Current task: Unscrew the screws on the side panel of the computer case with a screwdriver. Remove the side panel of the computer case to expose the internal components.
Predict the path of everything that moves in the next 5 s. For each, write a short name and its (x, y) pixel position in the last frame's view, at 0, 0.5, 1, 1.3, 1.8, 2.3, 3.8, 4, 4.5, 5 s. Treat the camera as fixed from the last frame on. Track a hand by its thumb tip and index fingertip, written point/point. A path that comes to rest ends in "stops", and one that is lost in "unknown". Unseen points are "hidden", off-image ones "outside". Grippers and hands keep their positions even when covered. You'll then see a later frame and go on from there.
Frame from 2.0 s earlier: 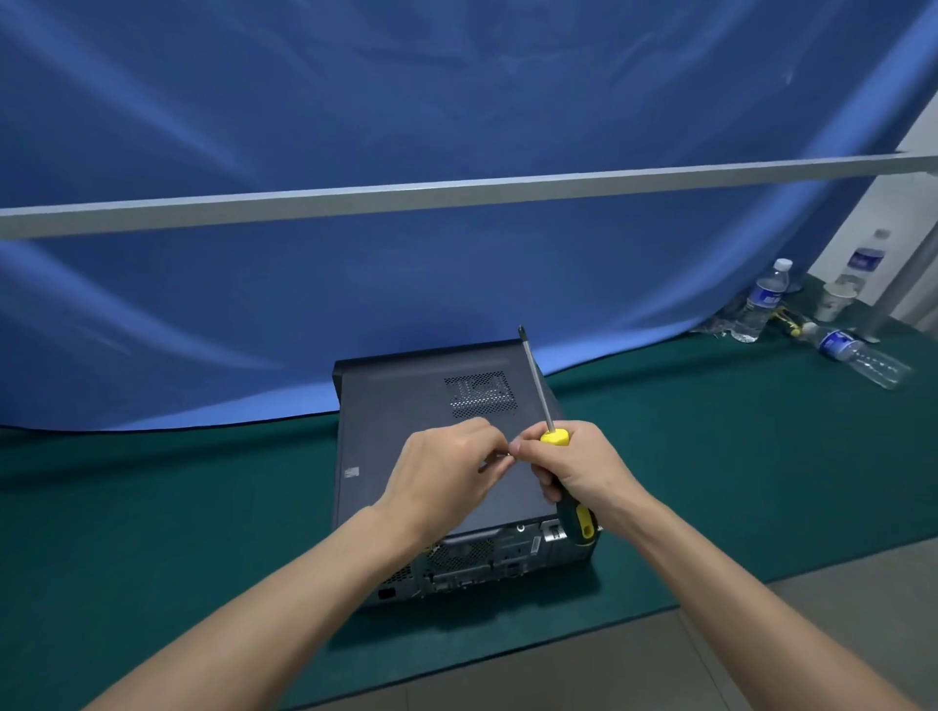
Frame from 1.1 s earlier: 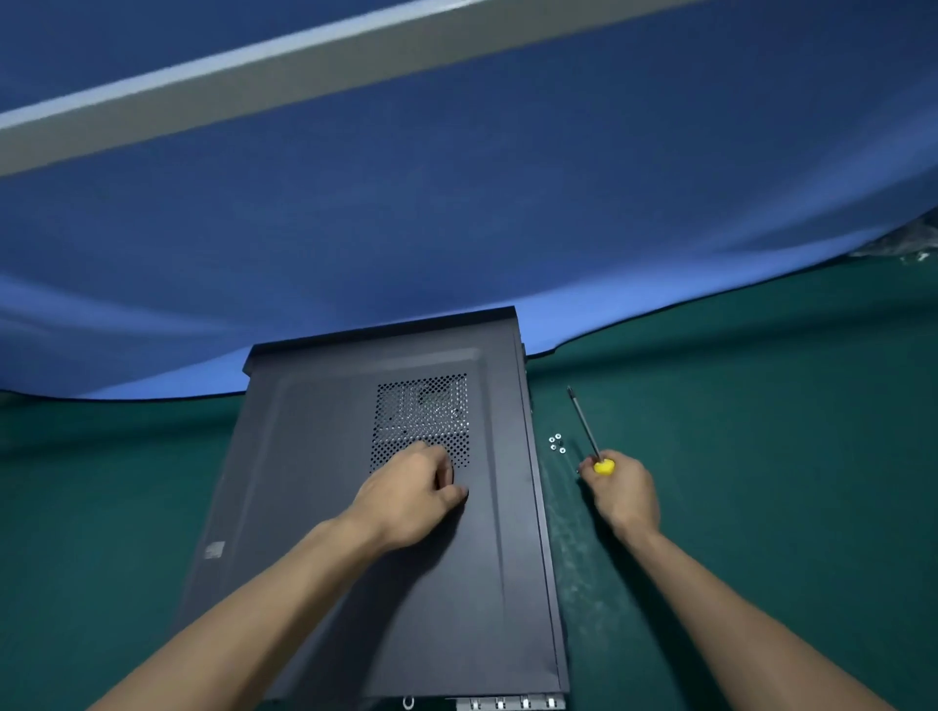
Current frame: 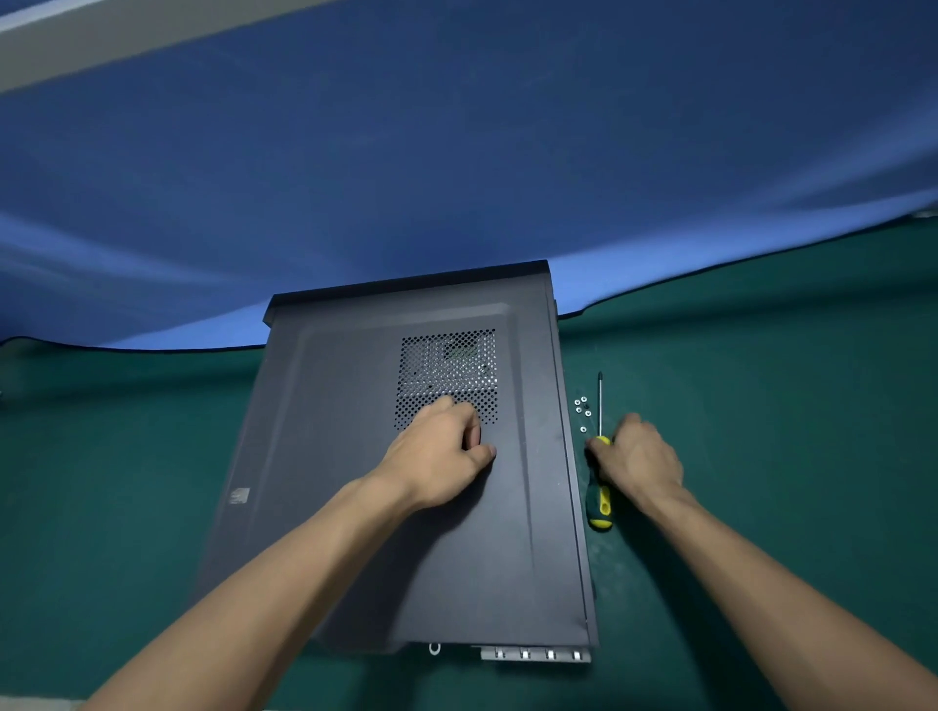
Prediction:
dark gray vented case side panel: (410, 447) (410, 447) (404, 445) (400, 443) (394, 448) (393, 460) (477, 628) (593, 580) (726, 461) (769, 456)
left hand: (490, 441)/(471, 446) (395, 534)/(384, 573) (263, 631)/(302, 664) (288, 602)/(323, 641) (294, 601)/(281, 635) (268, 620)/(301, 625) outside (309, 671)/(325, 701) (644, 478)/(680, 509) (538, 457)/(543, 453)
right hand: (593, 435)/(620, 439) (485, 501)/(478, 542) (342, 636)/(338, 658) (345, 600)/(343, 634) (329, 621)/(353, 617) (323, 629)/(365, 620) (138, 568)/(131, 547) (280, 405)/(366, 496) (643, 321)/(687, 366) (623, 465)/(655, 481)

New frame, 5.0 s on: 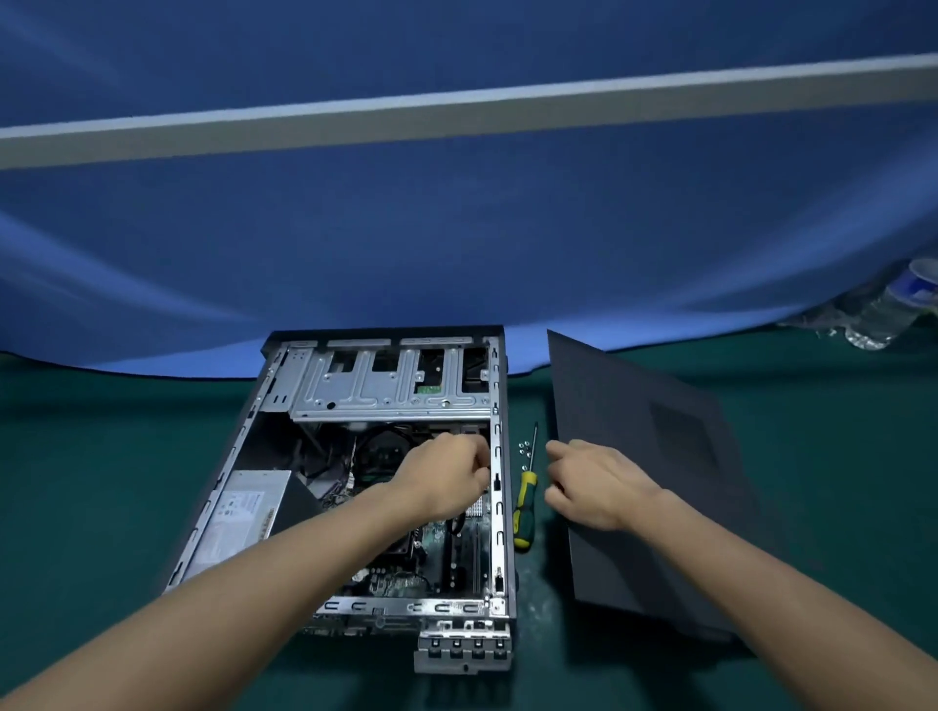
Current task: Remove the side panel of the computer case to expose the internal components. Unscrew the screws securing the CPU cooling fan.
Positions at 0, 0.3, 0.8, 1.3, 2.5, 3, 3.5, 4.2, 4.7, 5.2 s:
yellow and green screwdriver: (529, 482) (529, 482) (529, 482) (531, 478) (371, 448) (380, 462) (388, 466) (386, 462) stops
dark gray vented case side panel: (660, 484) (692, 511) stops
left hand: (481, 464)/(485, 464) (502, 469)/(482, 480) (502, 468)/(480, 483) (502, 467)/(483, 484) (378, 456)/(385, 449) (388, 500)/(402, 474) (401, 548)/(413, 476) (393, 554)/(412, 480) stops
right hand: (546, 477)/(570, 492) (558, 545)/(566, 533) (552, 536)/(553, 529) (518, 493)/(527, 516) (388, 425)/(421, 419) (405, 424)/(416, 421) (411, 429)/(423, 433) (393, 409)/(435, 423) (384, 410)/(415, 407) (389, 422)/(415, 420)

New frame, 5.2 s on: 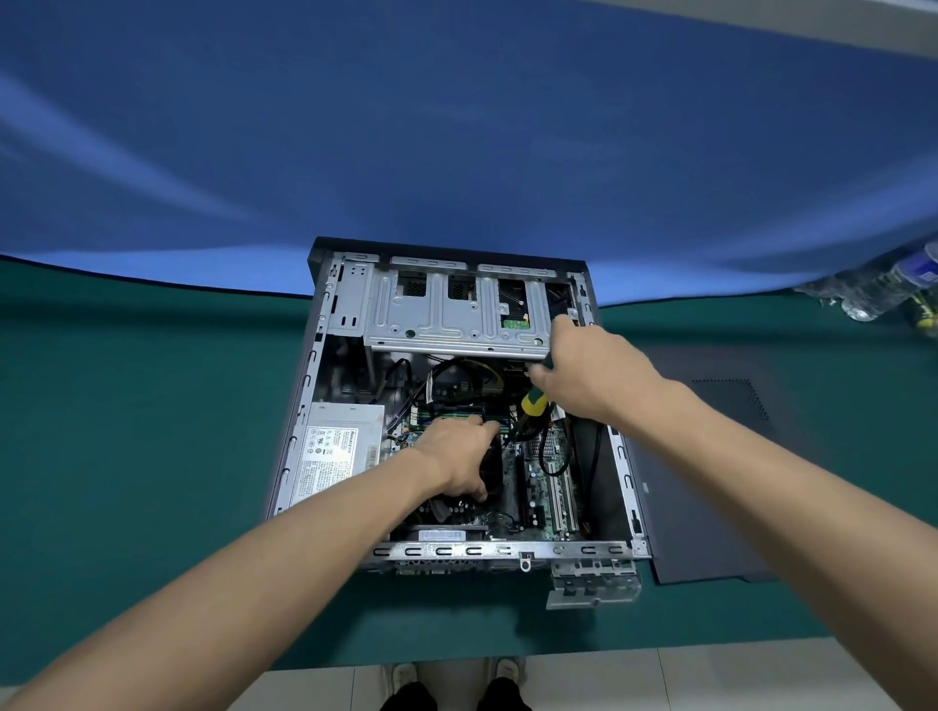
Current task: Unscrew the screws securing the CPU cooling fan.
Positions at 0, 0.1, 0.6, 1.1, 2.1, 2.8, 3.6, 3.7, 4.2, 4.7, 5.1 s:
yellow and green screwdriver: (535, 403) (537, 407) (532, 398) (529, 400) (531, 399) (538, 407) (539, 405) (535, 407) (542, 408) (543, 411) (552, 437)
right hand: (527, 359)/(558, 358) (534, 348)/(574, 370) (529, 370)/(539, 349) (526, 365)/(534, 353) (529, 356)/(550, 348) (542, 342)/(580, 344) (539, 347)/(575, 347) (538, 360)/(558, 355) (536, 361)/(577, 359) (557, 393)/(554, 377) (568, 392)/(590, 400)

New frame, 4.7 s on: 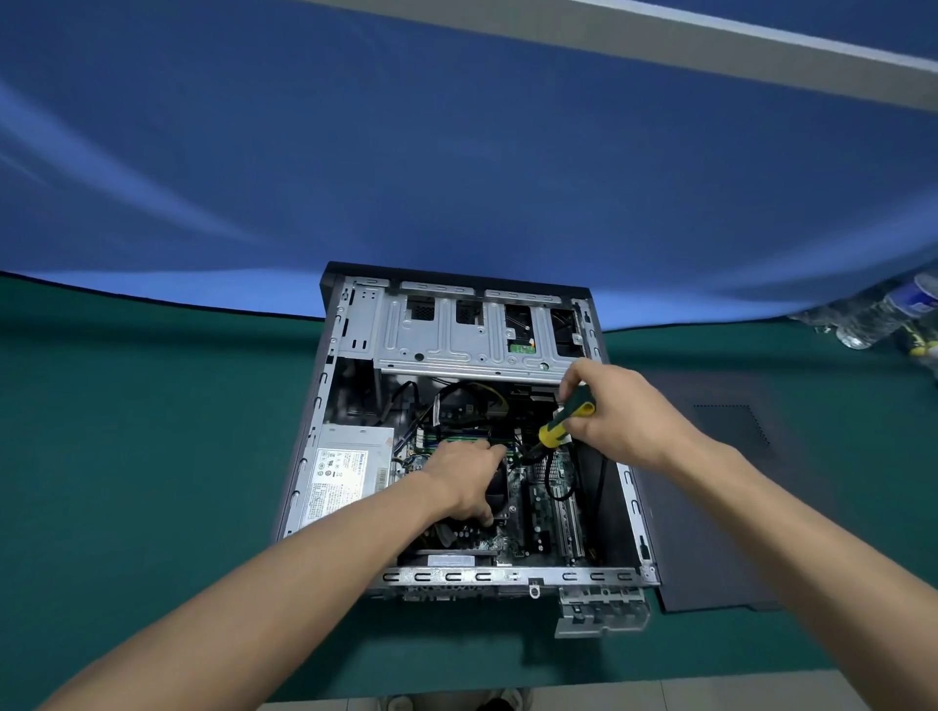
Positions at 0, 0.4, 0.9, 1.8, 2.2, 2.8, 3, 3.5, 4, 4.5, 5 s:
yellow and green screwdriver: (551, 435) (562, 461) (563, 474) (550, 472) (558, 469) (560, 473) (548, 471) (565, 468) (545, 471) stops
right hand: (565, 418)/(562, 402) (577, 417)/(599, 425) (585, 430)/(605, 435) (556, 413)/(589, 428) (587, 397)/(624, 431) (586, 403)/(622, 436) (553, 416)/(575, 418) (559, 433)/(589, 426) (540, 442)/(548, 421) (547, 411)/(585, 428) (545, 418)/(589, 419)

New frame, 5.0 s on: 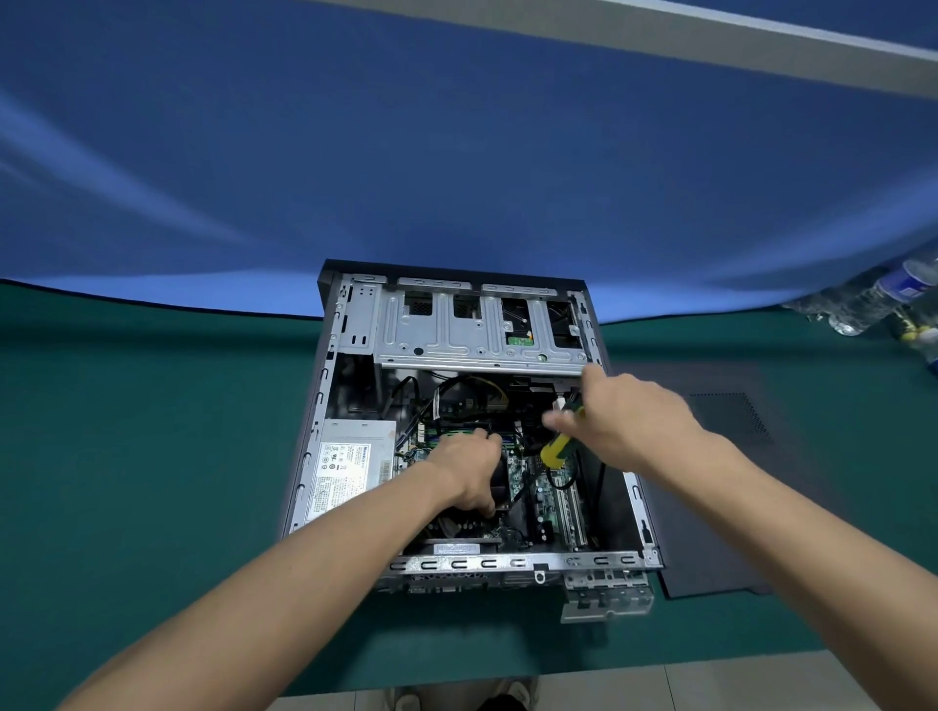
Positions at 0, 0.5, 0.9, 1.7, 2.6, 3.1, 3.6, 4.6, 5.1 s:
right hand: (545, 405)/(588, 406) (542, 418)/(555, 401) (536, 393)/(575, 391) (542, 421)/(558, 406) (537, 407)/(557, 398) (529, 404)/(561, 389) (539, 421)/(542, 407) (549, 427)/(559, 410) (538, 397)/(582, 405)

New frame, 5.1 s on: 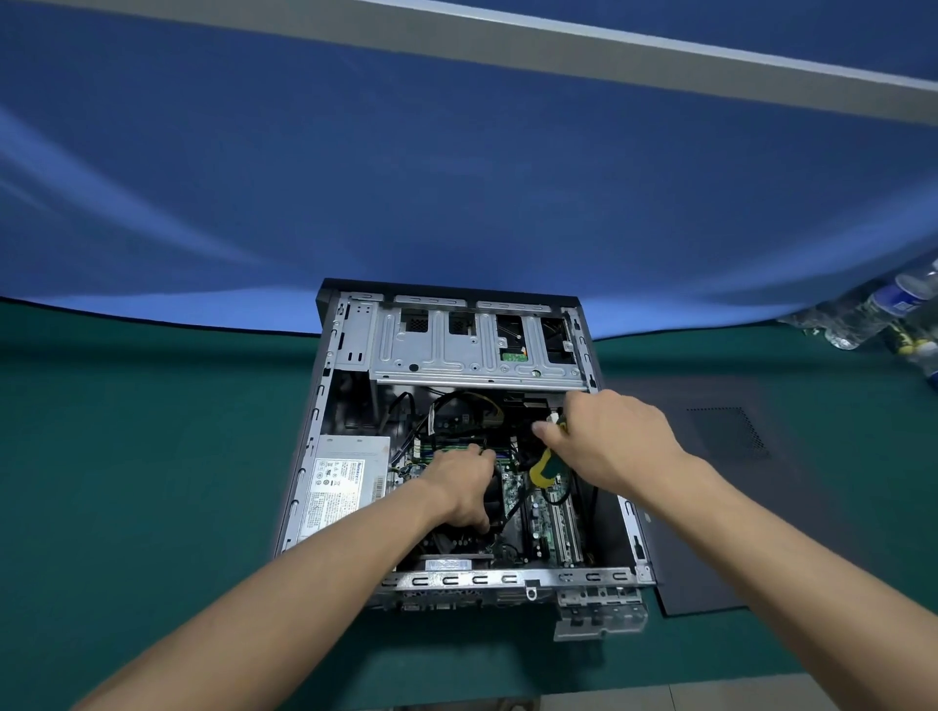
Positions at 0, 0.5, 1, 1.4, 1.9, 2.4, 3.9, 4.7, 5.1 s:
yellow and green screwdriver: (542, 474) (534, 474) (546, 477) (544, 478) (526, 414) (468, 439) (426, 429) (431, 431) (433, 436)
right hand: (528, 413)/(571, 420) (529, 428)/(546, 424) (539, 433)/(576, 425) (543, 450)/(562, 432) (544, 389)/(568, 382) (474, 399)/(497, 397) (407, 377)/(447, 388) (413, 381)/(452, 382) (415, 382)/(463, 392)

